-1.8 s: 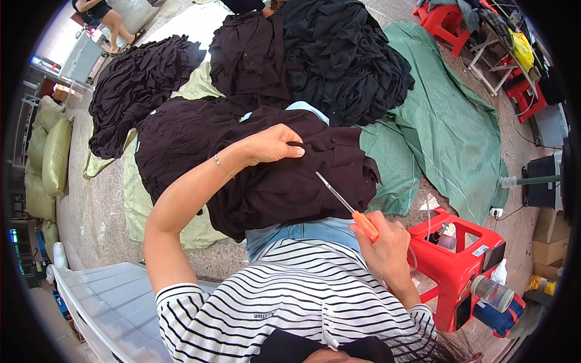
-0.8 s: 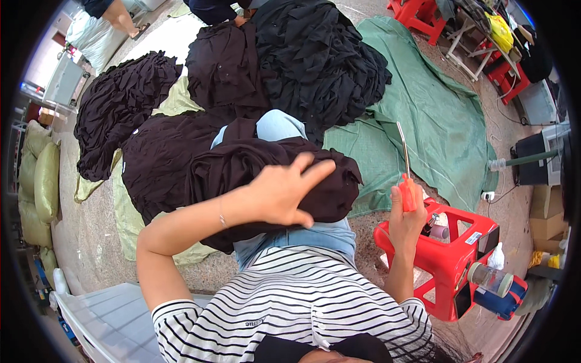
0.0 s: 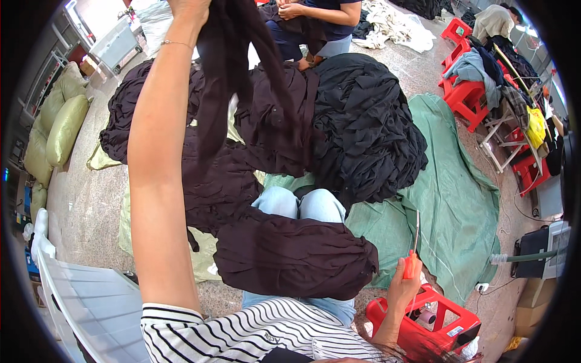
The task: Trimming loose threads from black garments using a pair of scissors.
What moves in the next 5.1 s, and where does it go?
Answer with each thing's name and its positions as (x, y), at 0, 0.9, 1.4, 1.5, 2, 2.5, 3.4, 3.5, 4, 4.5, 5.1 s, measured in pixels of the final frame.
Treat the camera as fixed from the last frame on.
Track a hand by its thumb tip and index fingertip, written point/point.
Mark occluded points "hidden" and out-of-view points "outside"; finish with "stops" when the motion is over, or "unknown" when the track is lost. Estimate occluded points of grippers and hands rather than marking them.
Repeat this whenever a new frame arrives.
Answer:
orange-handled tool with a long metal tip: (413, 253) (391, 257) (380, 263) (381, 270) (374, 276) (355, 293) (325, 310) (332, 310) (349, 304) (351, 297) (348, 295)
dark brown-black buttoned garment: (231, 59) (283, 121) stops
dark brown-black buttoned garment: (295, 257) (307, 254) (308, 247) (310, 247) (299, 256) (299, 252) (300, 249) (302, 250) (303, 252) (294, 250) (300, 250)
left hand: outside (292, 283)/(295, 277) (266, 222)/(263, 204) (272, 218)/(272, 193) (293, 258)/(291, 252) (291, 273)/(300, 270) (299, 272)/(287, 262) (301, 273)/(293, 261) (316, 242)/(323, 236) (322, 248)/(326, 243) (318, 243)/(322, 244)
right hand: (404, 258)/(410, 258) (380, 265)/(390, 261) (371, 271)/(380, 263) (370, 278)/(381, 270) (361, 285)/(371, 279) (347, 303)/(357, 295) (323, 322)/(335, 317) (326, 321)/(336, 316) (342, 314)/(352, 309) (344, 308)/(355, 304) (341, 307)/(352, 302)

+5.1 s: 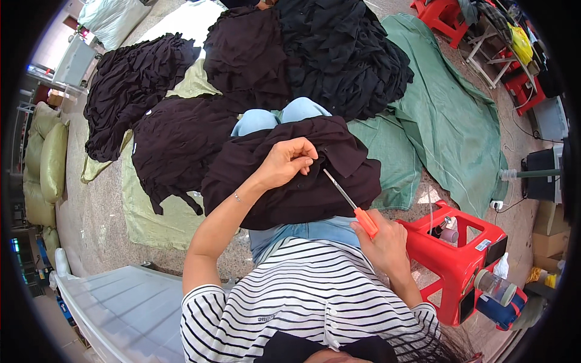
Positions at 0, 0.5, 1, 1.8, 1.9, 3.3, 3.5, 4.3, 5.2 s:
orange-handled tool with a long metal tip: (358, 211) (356, 210) (368, 204) (345, 203) (344, 202) (346, 178) (378, 164) (402, 161) (391, 164)
dark brown-black buttoned garment: (295, 174) (294, 174) (298, 174) (289, 164) (289, 164) (292, 161) (295, 162) outside (245, 55)
left hand: (310, 160)/(314, 159) (310, 156)/(311, 155) (304, 126)/(304, 125) (287, 135)/(281, 125) (287, 136)/(280, 129) (290, 114)/(286, 122) (324, 117)/(286, 83) unknown
right hand: (353, 225)/(364, 218) (352, 223)/(363, 220) (359, 217)/(370, 211) (342, 215)/(353, 209) (341, 215)/(353, 209) (341, 192)/(355, 190) (367, 177)/(378, 174) (395, 168)/(403, 167) (384, 177)/(393, 166)

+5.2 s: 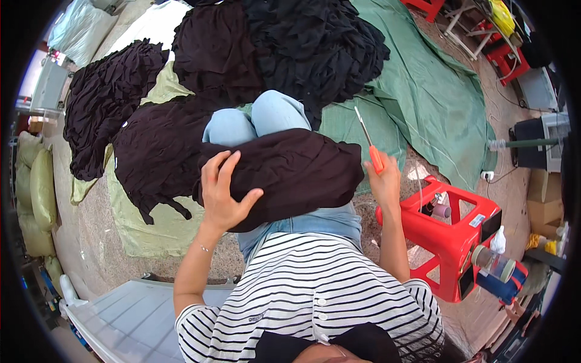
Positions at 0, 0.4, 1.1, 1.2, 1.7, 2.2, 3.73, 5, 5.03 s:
orange-handled tool with a long metal tip: (372, 148) (373, 140) (298, 120) (292, 124) (412, 103) (525, 159) (323, 180) (334, 173) (337, 174)
dark brown-black buttoned garment: (283, 177) (279, 175) (272, 173) (272, 175) (279, 165) (289, 163) (273, 170) stops
left hand: (263, 192)/(244, 161) (207, 177)/(210, 176) (211, 163)/(198, 149) (218, 177)/(192, 159) (255, 210)/(229, 185) (267, 183)/(252, 148) (270, 144)/(258, 140) (285, 119)/(273, 112) (285, 120)/(274, 114)
right hand: (366, 161)/(374, 149) (364, 148)/(371, 143) (296, 141)/(304, 110) (293, 140)/(295, 114) (377, 114)/(382, 94) (488, 137)/(507, 120) (322, 192)/(332, 176) (326, 191)/(329, 174) (326, 194)/(329, 176)

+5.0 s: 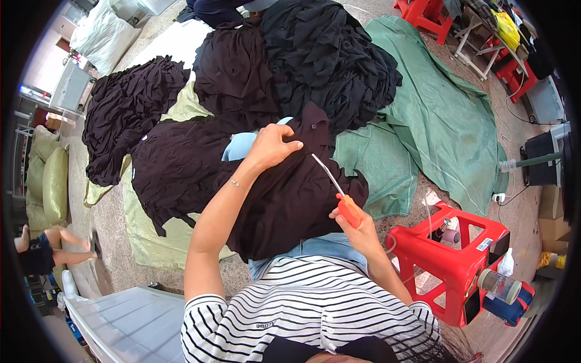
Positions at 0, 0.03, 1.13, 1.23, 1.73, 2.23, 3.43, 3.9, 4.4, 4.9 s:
orange-handled tool with a long metal tip: (344, 199) (347, 199) (343, 194) (344, 192) (333, 203) (325, 208) (336, 200) (342, 195) (392, 171) (391, 164)
dark brown-black buttoned garment: (290, 191) (291, 191) (289, 185) (287, 186) (285, 187) (279, 189) (285, 189) (285, 190) (291, 172) (171, 18)
left hand: (299, 145)/(289, 138) (300, 146)/(290, 140) (280, 126)/(287, 128) (261, 117)/(261, 115) (270, 160)/(270, 150) (273, 148)/(271, 154) (286, 138)/(279, 151) (287, 137)/(283, 141) (285, 105)/(280, 99) outside
right hand: (336, 216)/(339, 200) (336, 218)/(340, 202) (336, 211)/(351, 209) (338, 210)/(352, 207) (329, 221)/(345, 212) (321, 229)/(338, 215) (331, 217)/(350, 213) (334, 211)/(353, 208) (384, 188)/(393, 189) (385, 178)/(394, 181)

